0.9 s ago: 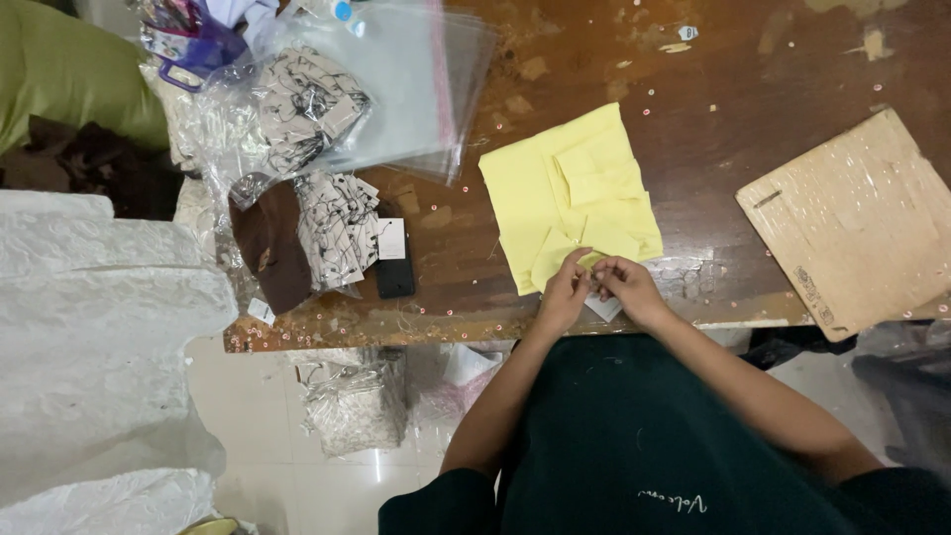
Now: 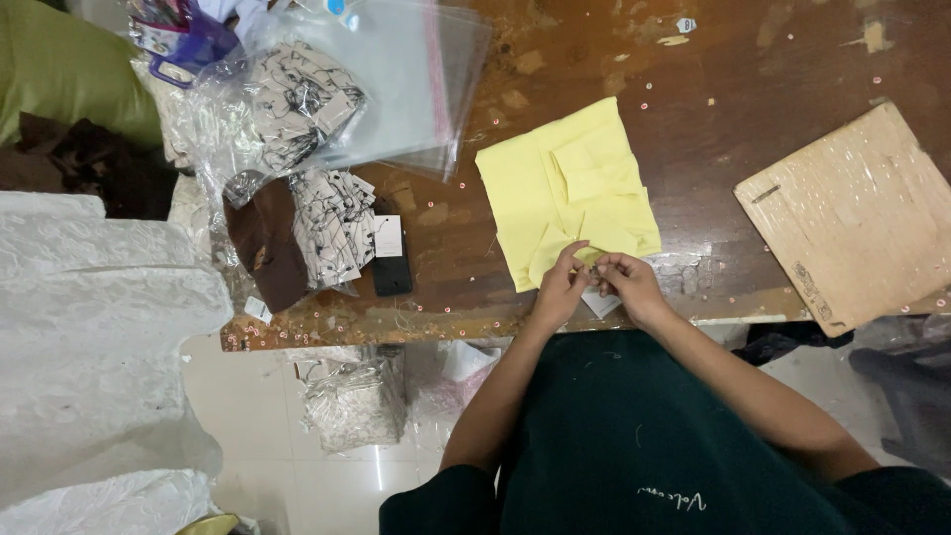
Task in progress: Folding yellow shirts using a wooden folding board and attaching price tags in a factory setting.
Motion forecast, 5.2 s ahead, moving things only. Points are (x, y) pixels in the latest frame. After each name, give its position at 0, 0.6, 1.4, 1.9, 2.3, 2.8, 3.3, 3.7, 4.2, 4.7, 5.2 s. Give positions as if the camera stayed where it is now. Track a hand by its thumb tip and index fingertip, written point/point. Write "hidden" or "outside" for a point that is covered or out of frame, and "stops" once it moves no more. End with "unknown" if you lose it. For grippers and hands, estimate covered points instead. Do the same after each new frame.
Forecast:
left hand: (583, 270)/(587, 241) (583, 270)/(588, 242) (585, 270)/(590, 243) (585, 266)/(589, 241) (586, 264)/(592, 242) (586, 263)/(588, 240) (584, 260)/(582, 235) (581, 257)/(571, 223) (586, 260)/(579, 228) (587, 265)/(585, 234) (593, 259)/(589, 240)

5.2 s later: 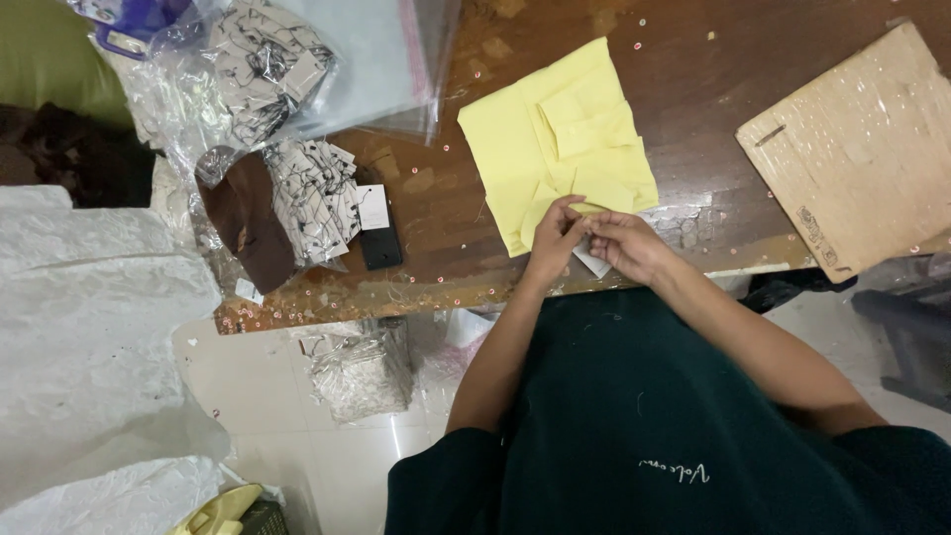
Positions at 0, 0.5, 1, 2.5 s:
folded yellow shirt: (557, 147) (557, 145) (558, 147) (618, 107)
white price tag with string: (591, 260) (589, 253) (563, 274) (636, 149)
left hand: (587, 218)/(582, 198) (582, 213)/(583, 204) (563, 224)/(566, 216) (557, 157)/(538, 129)
right hand: (592, 225)/(588, 220) (588, 255)/(604, 243) (572, 267)/(580, 259) (651, 133)/(667, 106)

